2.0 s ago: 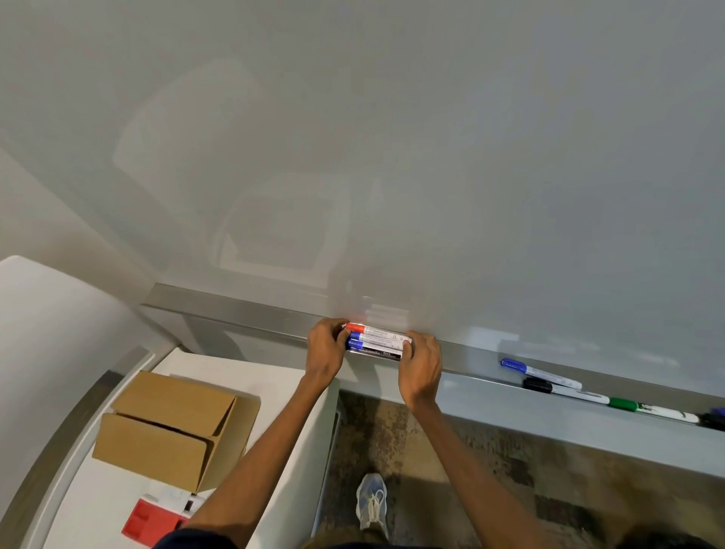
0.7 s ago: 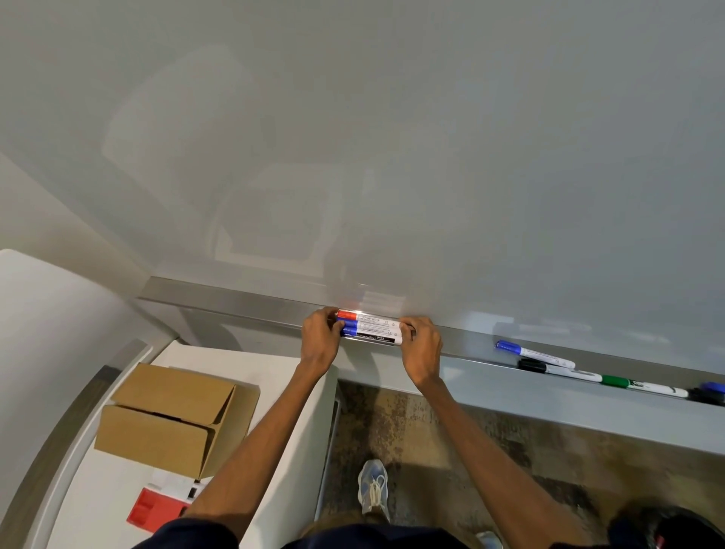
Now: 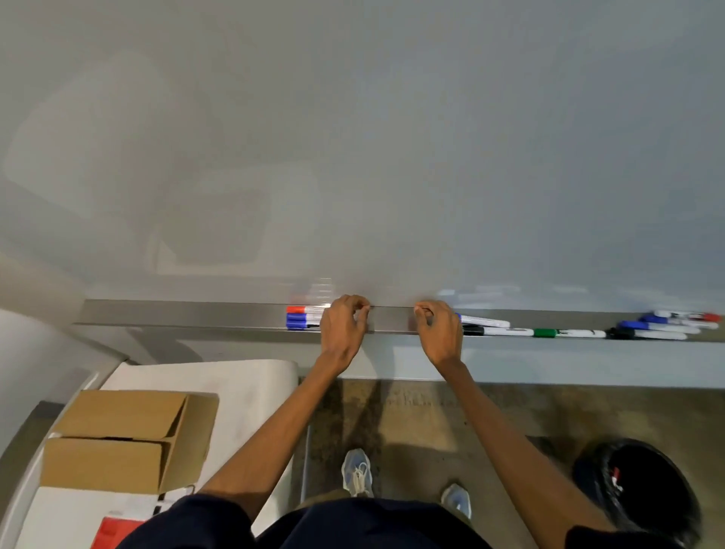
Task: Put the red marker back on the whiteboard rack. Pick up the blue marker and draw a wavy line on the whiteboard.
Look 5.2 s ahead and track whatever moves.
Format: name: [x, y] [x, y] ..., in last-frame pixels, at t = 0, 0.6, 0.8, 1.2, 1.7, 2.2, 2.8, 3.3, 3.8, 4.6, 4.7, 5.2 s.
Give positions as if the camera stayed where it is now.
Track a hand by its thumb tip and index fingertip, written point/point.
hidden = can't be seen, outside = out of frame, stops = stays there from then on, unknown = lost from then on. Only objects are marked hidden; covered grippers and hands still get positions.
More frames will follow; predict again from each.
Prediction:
blue marker: [480, 321] [478, 321] [479, 315] [493, 299] [512, 307] [606, 257] outside hidden hidden hidden hidden hidden
left hand: [367, 305]/[367, 305] [450, 330]/[455, 315] [454, 322]/[458, 310] [467, 305]/[481, 289] [487, 310]/[507, 295] [558, 261]/[551, 249] outside unknown
right hand: [420, 308]/[418, 309] [481, 318]/[480, 312] [479, 318]/[480, 312] [495, 299]/[494, 295] [516, 306]/[534, 319] [621, 249]/[602, 266] outside unknown

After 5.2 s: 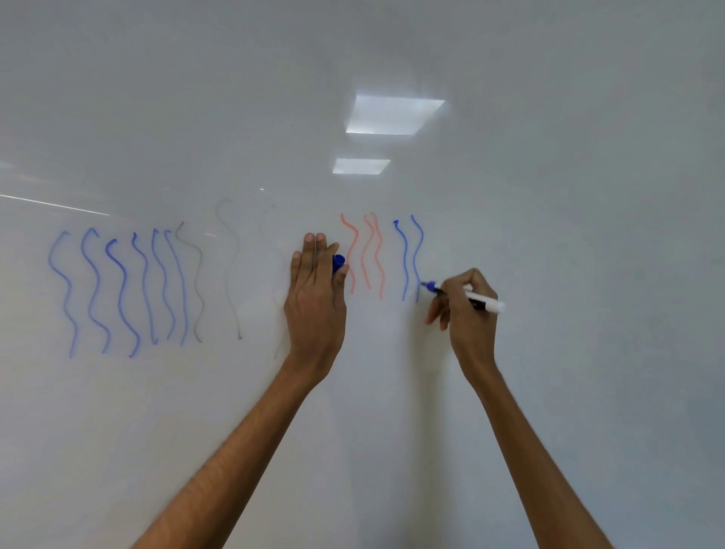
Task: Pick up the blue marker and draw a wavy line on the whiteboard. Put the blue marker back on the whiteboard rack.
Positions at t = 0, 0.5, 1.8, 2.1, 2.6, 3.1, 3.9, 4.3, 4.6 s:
blue marker: [464, 297] [467, 264] [373, 444] [343, 474] [345, 496] [348, 517] outside outside outside
left hand: [337, 268]/[324, 243] [336, 270]/[325, 247] [322, 490]/[314, 472] [317, 517]/[313, 493] [307, 534]/[308, 540] outside outside outside outside
right hand: [446, 285]/[447, 297] [453, 249]/[452, 256] [356, 440]/[344, 456] [324, 475]/[324, 490] [326, 496]/[325, 526] [329, 515]/outside outside outside outside

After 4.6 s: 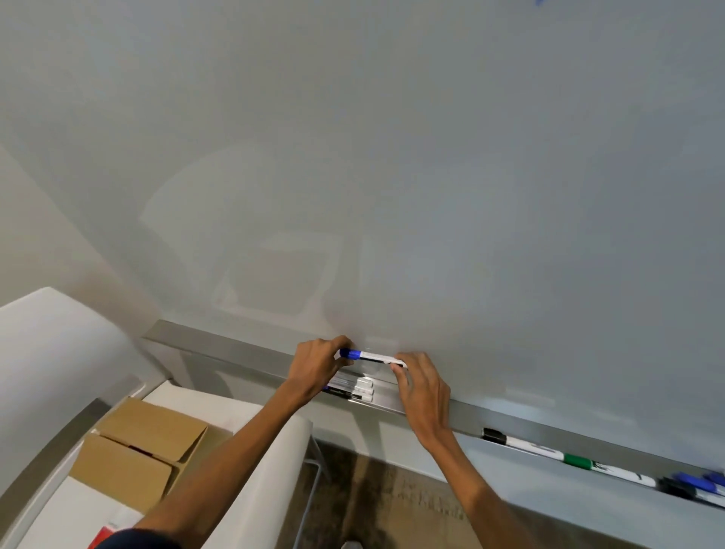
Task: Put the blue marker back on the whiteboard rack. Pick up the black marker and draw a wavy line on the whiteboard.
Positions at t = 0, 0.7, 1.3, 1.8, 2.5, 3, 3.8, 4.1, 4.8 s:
blue marker: [373, 357] [354, 374] [398, 400] [412, 412] [417, 414] [402, 409] stops
black marker: [523, 445] [523, 445] [523, 445] [523, 445] [523, 445] [523, 445] [523, 443] [535, 432] [640, 419]
left hand: [351, 358]/[348, 349] [324, 382]/[326, 359] [362, 406]/[366, 396] [364, 408]/[377, 398] [385, 410]/[384, 397] [462, 424]/[448, 424] [498, 437]/[505, 431] [505, 429]/[517, 420] [577, 393]/[577, 380]
right hand: [394, 368]/[397, 361] [367, 376]/[372, 374] [420, 407]/[420, 403] [430, 418]/[431, 414] [428, 416]/[432, 411] [497, 432]/[498, 422] [508, 441]/[510, 434] [527, 430]/[531, 431] [641, 412]/[628, 431]

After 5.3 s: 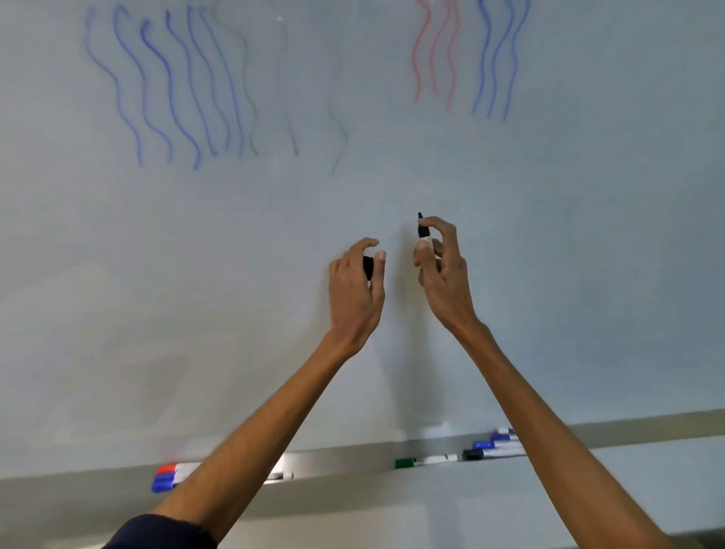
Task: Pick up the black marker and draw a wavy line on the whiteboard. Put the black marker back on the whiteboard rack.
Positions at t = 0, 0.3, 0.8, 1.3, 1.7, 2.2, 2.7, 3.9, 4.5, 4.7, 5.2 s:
black marker: [426, 242] [442, 179] [470, 20] [427, 21] [426, 113] [415, 16] [407, 94] [388, 129] [382, 230] [360, 288] [345, 362]
left hand: [378, 252]/[376, 244] [392, 168]/[376, 139] outside outside outside outside outside outside [317, 248]/[293, 250] [322, 317]/[307, 323] [279, 361]/[303, 394]
right hand: [425, 238]/[421, 221] [446, 164]/[419, 162] outside/[416, 14] [412, 8]/[415, 12] [412, 102]/[413, 110] outside [392, 84]/[390, 86] [372, 119]/[380, 121] [358, 225]/[362, 224] [346, 279]/[343, 284] [334, 358]/[330, 368]

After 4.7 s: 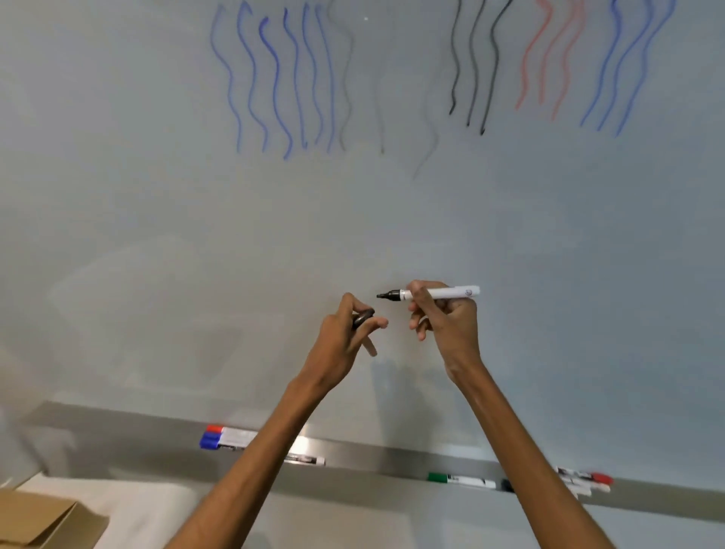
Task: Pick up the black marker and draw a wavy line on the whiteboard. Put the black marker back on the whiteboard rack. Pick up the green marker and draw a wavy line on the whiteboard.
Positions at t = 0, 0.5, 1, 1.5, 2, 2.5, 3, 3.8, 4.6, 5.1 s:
black marker: [429, 294] [400, 367] [392, 381] [388, 396] [354, 410] [311, 431] [293, 444] [300, 447] stops
left hand: [384, 317]/[366, 320] [333, 353]/[351, 389] [354, 379]/[356, 395] [355, 404]/[358, 404] [322, 417]/[324, 415] [289, 430]/[292, 425] [272, 444]/[278, 442] [293, 439]/[298, 434] [433, 482]/[436, 472] [434, 466]/[436, 459]
right hand: [415, 283]/[409, 288] [388, 360]/[382, 369] [383, 374]/[380, 378] [375, 391]/[377, 393] [361, 404]/[361, 404] [326, 439]/[325, 433] [311, 453]/[310, 445] [327, 442]/[330, 435] [444, 482]/[445, 473] [446, 470]/[444, 461]

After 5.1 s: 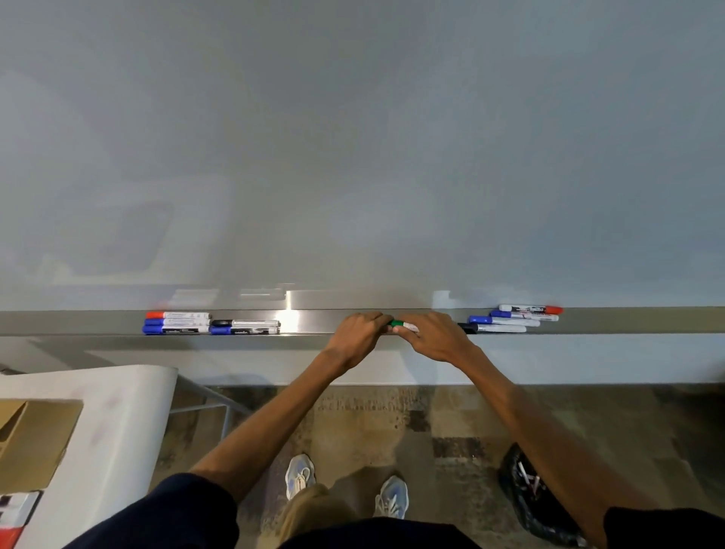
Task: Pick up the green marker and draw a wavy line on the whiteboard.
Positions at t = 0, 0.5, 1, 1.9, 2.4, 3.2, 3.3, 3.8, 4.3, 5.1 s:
green marker: [409, 326] [421, 318] [428, 196] outside outside outside outside [562, 32] outside [570, 116]
left hand: [386, 324]/[389, 316] [377, 315]/[377, 308] [361, 191]/[370, 183] outside outside outside outside outside outside [449, 156]/[444, 160]
right hand: [397, 326]/[397, 316] [404, 315]/[415, 321] [433, 181]/[428, 175] unknown

